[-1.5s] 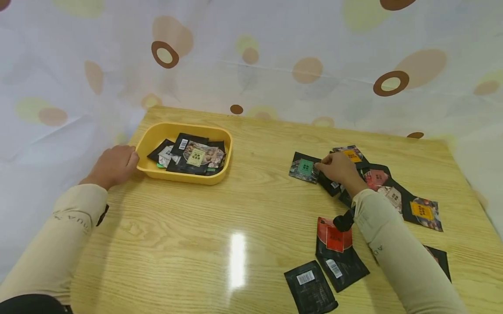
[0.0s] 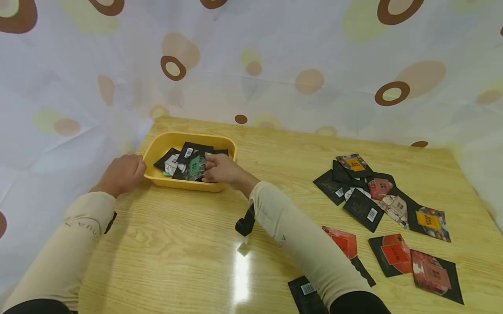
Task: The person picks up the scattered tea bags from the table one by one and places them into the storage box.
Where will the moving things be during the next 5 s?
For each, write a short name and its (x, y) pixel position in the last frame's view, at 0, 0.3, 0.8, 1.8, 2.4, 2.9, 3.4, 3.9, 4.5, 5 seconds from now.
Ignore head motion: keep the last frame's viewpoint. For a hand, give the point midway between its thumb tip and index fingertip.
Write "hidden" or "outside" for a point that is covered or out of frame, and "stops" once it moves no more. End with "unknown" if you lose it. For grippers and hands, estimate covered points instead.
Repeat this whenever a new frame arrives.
tea bag with green label: (194, 167) (182, 169) stops
black tea bag with white front: (363, 210) (363, 210) (363, 210) (358, 192) (237, 156) (211, 162) (211, 162) (211, 162) (211, 162) hidden
tea bag with red label: (343, 242) (343, 242) (343, 242) (343, 242) (343, 242) (343, 242) (343, 242) (325, 234) (273, 192) (206, 159)
right hand: (216, 163) (240, 166) (353, 187) (365, 199) (255, 159) (257, 166) (337, 214) (328, 230) (286, 189) (226, 161)

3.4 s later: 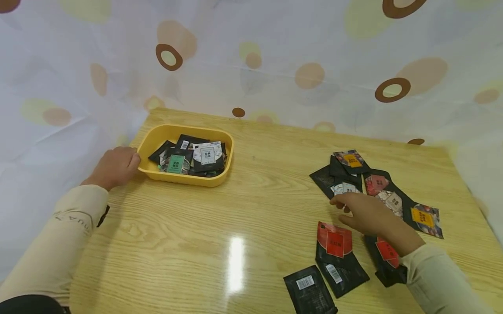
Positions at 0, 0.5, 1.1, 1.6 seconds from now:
tea bag with red label: (334, 242) (324, 234) (273, 190) (205, 155)
right hand: (333, 210) (324, 226) (283, 186) (223, 156)

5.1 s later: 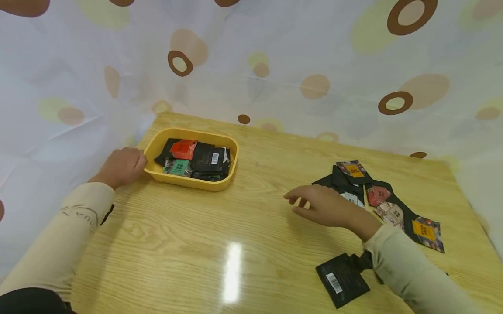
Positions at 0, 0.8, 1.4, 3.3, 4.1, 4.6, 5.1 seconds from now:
black tea bag with barcode: (342, 280) (328, 267) (272, 204) (189, 164) stops
black tea bag with beige front: (393, 214) (393, 214) (393, 214) (393, 214) (384, 210) (290, 183) (220, 161)
right hand: (293, 203) (327, 258) (285, 202) (380, 194) (377, 194) (304, 178) (237, 160)

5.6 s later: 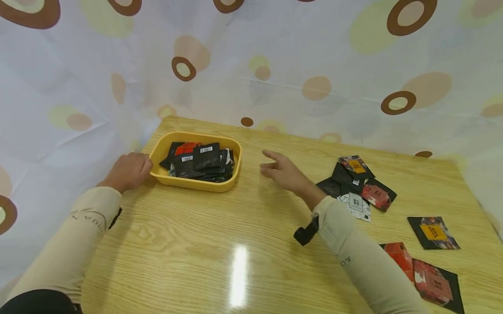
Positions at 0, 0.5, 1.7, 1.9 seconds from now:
black tea bag with pink front: (378, 195) hidden (359, 180) hidden

